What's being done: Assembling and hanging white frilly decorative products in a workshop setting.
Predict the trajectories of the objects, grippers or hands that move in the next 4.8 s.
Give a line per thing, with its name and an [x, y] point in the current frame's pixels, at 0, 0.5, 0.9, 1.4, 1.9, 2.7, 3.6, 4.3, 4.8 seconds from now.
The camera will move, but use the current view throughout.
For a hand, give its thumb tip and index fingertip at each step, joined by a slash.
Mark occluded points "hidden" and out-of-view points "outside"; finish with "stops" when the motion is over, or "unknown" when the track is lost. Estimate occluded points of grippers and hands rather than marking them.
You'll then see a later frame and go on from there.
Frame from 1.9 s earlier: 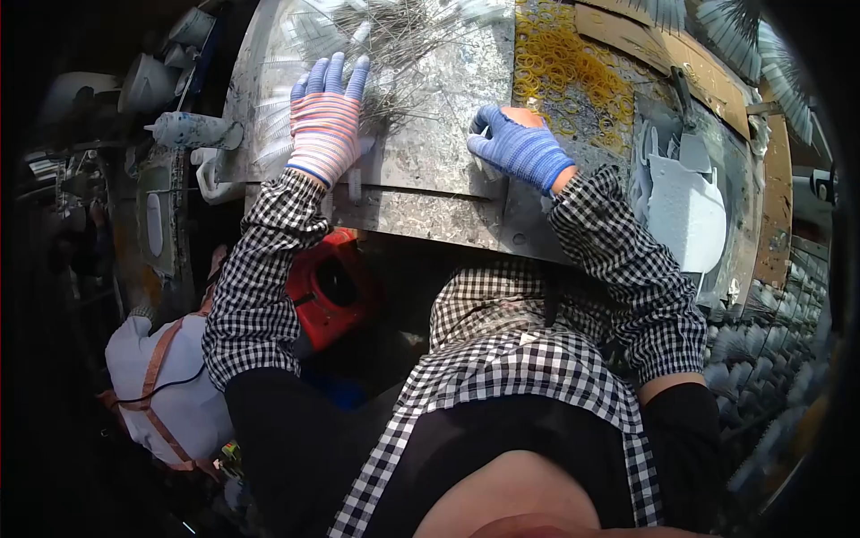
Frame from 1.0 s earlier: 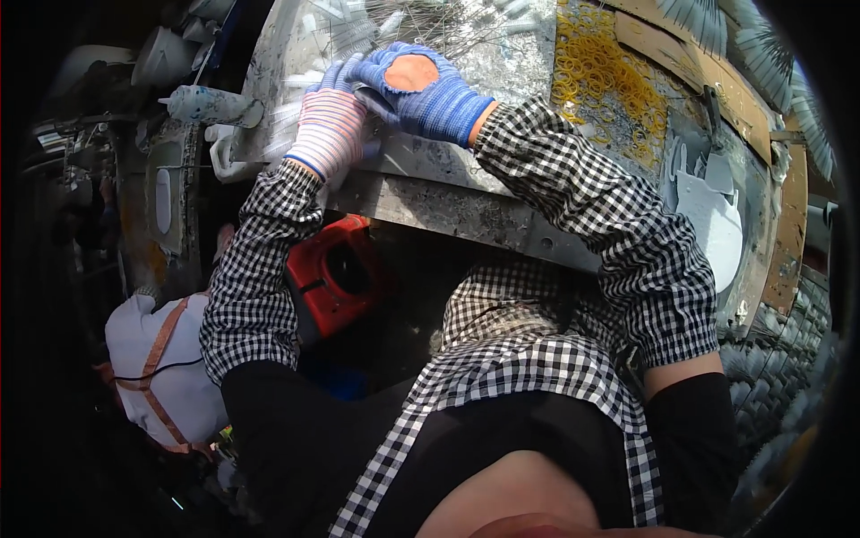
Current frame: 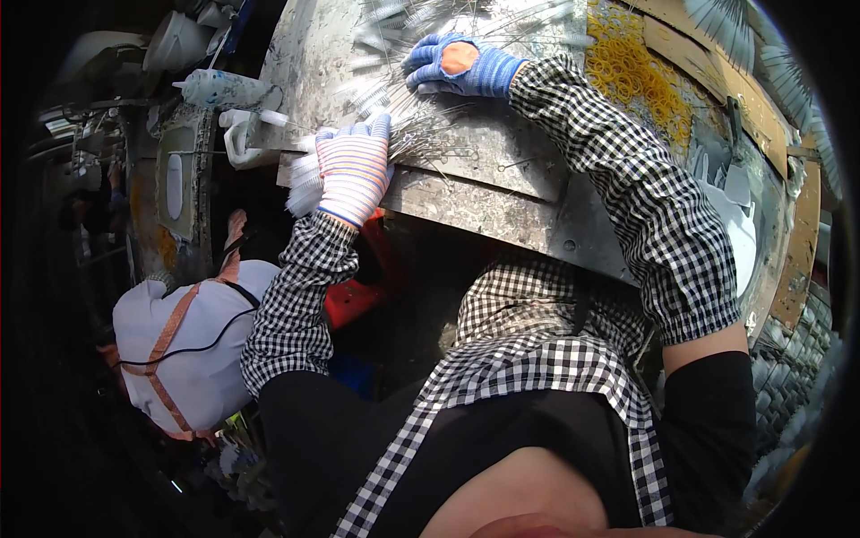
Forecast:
bundle of white wire-handled brushes: [349, 161] [353, 186] [398, 213] [617, 142] [616, 182] [642, 192] [642, 172] [665, 182] [609, 164]
left hand: [387, 166]/[384, 114] [385, 188]/[382, 152] [417, 202]/[420, 180] [647, 139]/[648, 122] [630, 174]/[654, 145] [667, 215]/[693, 146] [682, 184]/[678, 153] [717, 145]/[697, 71] [630, 135]/[653, 132]
right hand: [421, 90]/[406, 81] [446, 37]/[439, 28] [567, 120]/[555, 106] [645, 149]/[643, 132] [667, 159]/[671, 101] [604, 182]/[645, 128] [651, 174]/[673, 107] [628, 207]/[662, 82] [594, 163]/[600, 143]

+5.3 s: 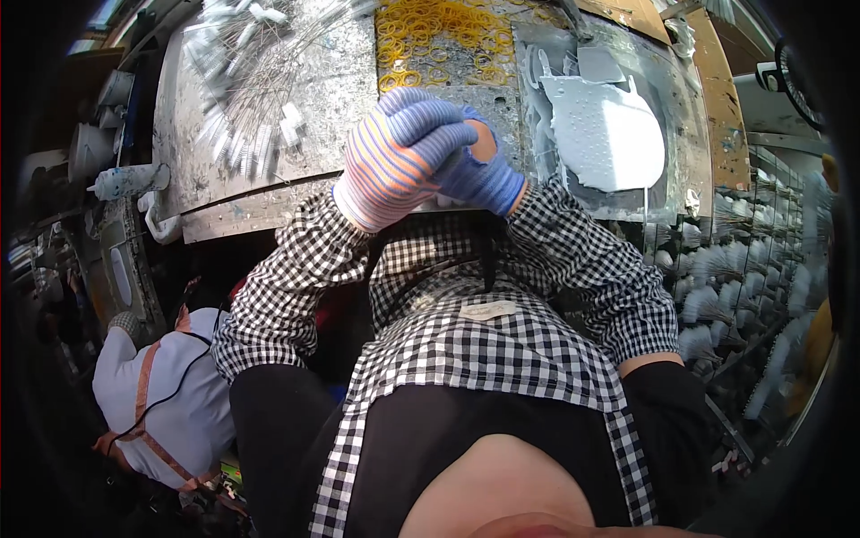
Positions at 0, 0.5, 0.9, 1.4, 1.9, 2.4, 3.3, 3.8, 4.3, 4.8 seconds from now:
bundle of white wire-handled brushes: [437, 168] [453, 140] [462, 223] [455, 167] [456, 163] [470, 136] [603, 137] [605, 145] [605, 139] [604, 135]
left hand: [461, 142]/[471, 130] [467, 66]/[488, 53] [480, 224]/[499, 205] [488, 136]/[499, 122] [479, 119]/[495, 106] [485, 85]/[515, 69] [670, 115]/[682, 117] [665, 116]/[677, 119] [660, 106]/[675, 108] [651, 93]/[667, 100]
right hand: [410, 158]/[417, 140] [421, 134]/[427, 114] [435, 187]/[434, 168] [436, 156]/[443, 137] [428, 156]/[429, 128] [436, 141]/[446, 133] [586, 112]/[602, 98] [618, 106]/[633, 103] [625, 97]/[645, 102] [614, 93]/[632, 93]

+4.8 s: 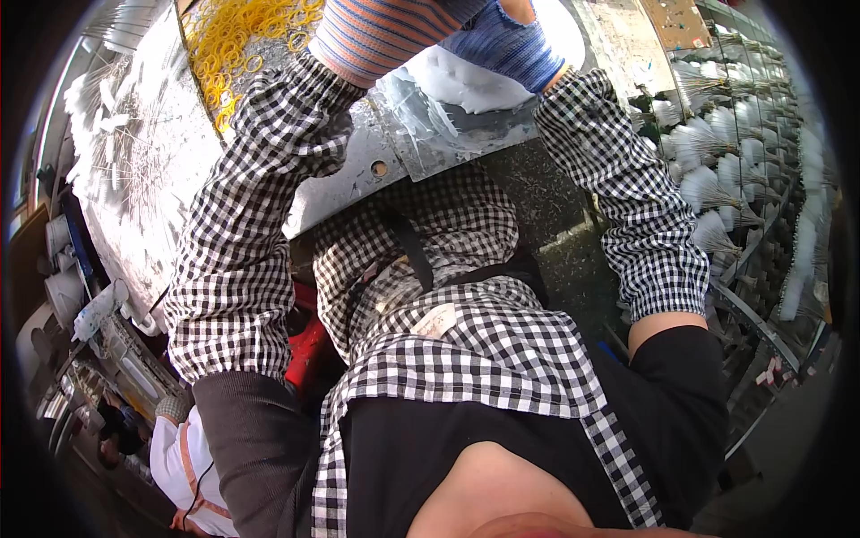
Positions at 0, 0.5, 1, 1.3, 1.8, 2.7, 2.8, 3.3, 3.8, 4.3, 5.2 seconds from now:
bundle of white wire-handled brushes: [464, 54] [470, 58] [470, 58] [476, 60] [463, 64] [474, 1] [433, 3] [195, 143] [198, 160] [220, 105] [298, 106]
yellow rubber band: hidden hidden hidden hidden hidden hidden hidden hidden hidden [244, 16] outside
left hand: outside outside outside outside outside outside outside [268, 155]/[260, 155] [264, 132]/[269, 112] [252, 18]/[248, 28] [367, 28]/[341, 31]
right hand: outside outside [454, 7]/outside [454, 12]/outside [453, 30]/[458, 13] [424, 7]/outside [386, 9]/outside [360, 83]/[355, 61] [326, 35]/[325, 31] outside outside

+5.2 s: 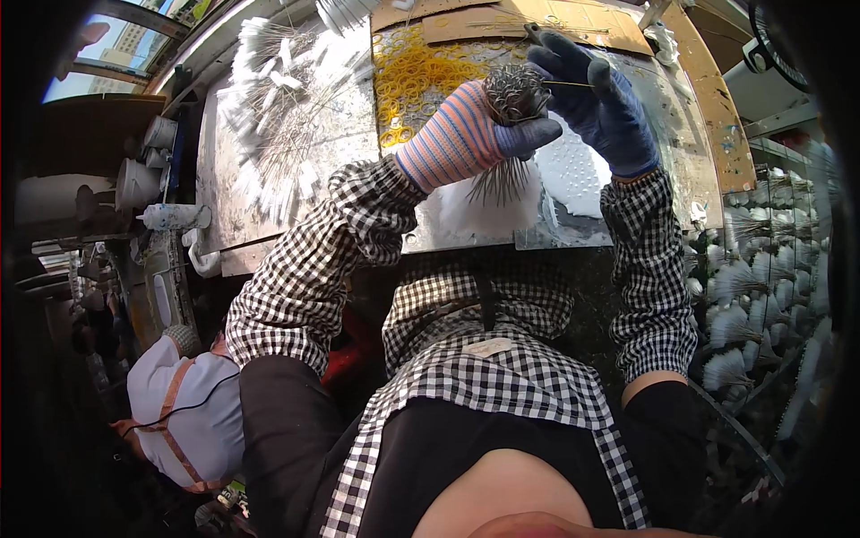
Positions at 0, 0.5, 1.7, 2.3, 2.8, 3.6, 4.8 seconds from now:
bundle of white wire-handled brushes: [504, 155] [506, 151] [455, 177] [434, 160] [451, 160] [546, 123] [564, 133]
left hand: [557, 137]/[538, 128] [522, 191]/[530, 148] [447, 186]/[471, 171] [408, 174]/[433, 162] [392, 129]/[432, 117] [580, 74]/[582, 75] [621, 64]/[617, 39]
right hand: [602, 72]/[545, 46] [486, 112]/[479, 60] [601, 179]/[593, 164] [598, 189]/[591, 178] [607, 186]/[599, 172] [560, 153]/[569, 142] [579, 119]/[584, 109]

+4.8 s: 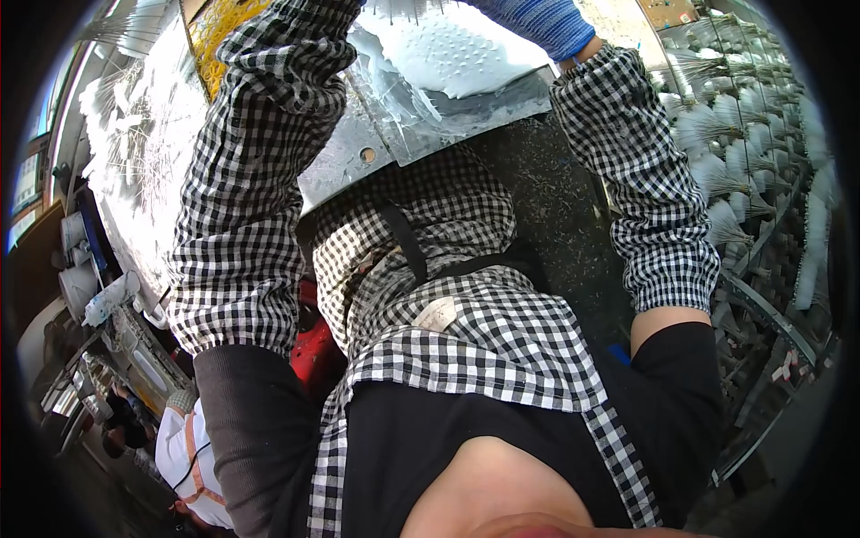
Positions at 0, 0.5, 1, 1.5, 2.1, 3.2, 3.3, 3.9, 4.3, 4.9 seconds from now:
bundle of white wire-handled brushes: [410, 11] [405, 39] [409, 34] [412, 41] [397, 37] [395, 27] [364, 31] [359, 19] [358, 21] [401, 28]
right hand: outside outside [433, 18]/[435, 9] [432, 16]/[425, 7] [435, 15]/[439, 1] outside outside outside outside [424, 4]/outside

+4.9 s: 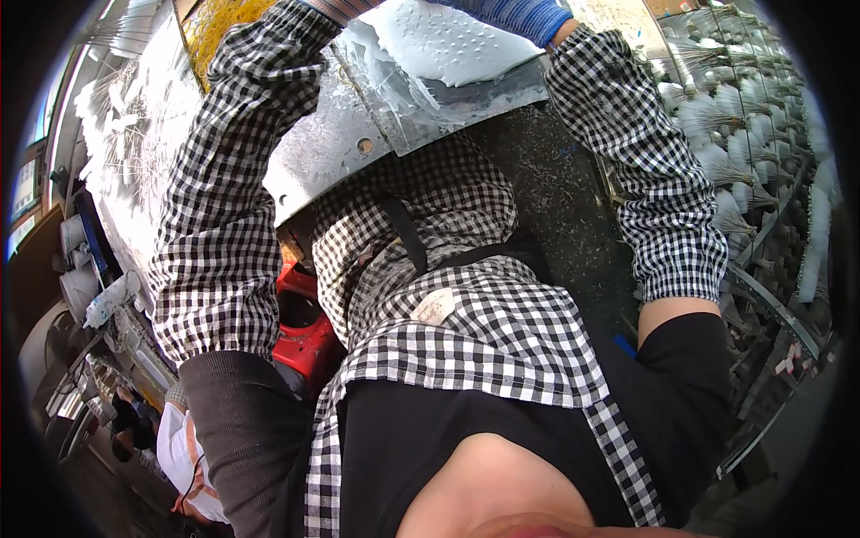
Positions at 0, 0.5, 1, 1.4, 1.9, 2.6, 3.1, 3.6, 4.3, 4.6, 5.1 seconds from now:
bundle of white wire-handled brushes: [403, 13] [438, 25] [435, 20] [456, 27] outside [300, 104] [310, 111] [292, 109] [260, 128] [261, 124] [244, 131]
yellow rubber band: hidden hidden hidden hidden outside hidden hidden hidden [182, 184] [181, 187] [171, 200]
left hand: outside outside outside outside outside [293, 137]/[323, 93] [284, 139]/[318, 90] [213, 148]/[265, 88] [192, 163]/[235, 101] [193, 169]/[235, 110] [186, 169]/[220, 138]
right hand: outside outside outside outside outside [589, 124]/[579, 120] [536, 141]/[543, 135] [521, 151]/[530, 146] [504, 164]/[512, 156] [505, 166]/[513, 158] [502, 170]/[509, 162]

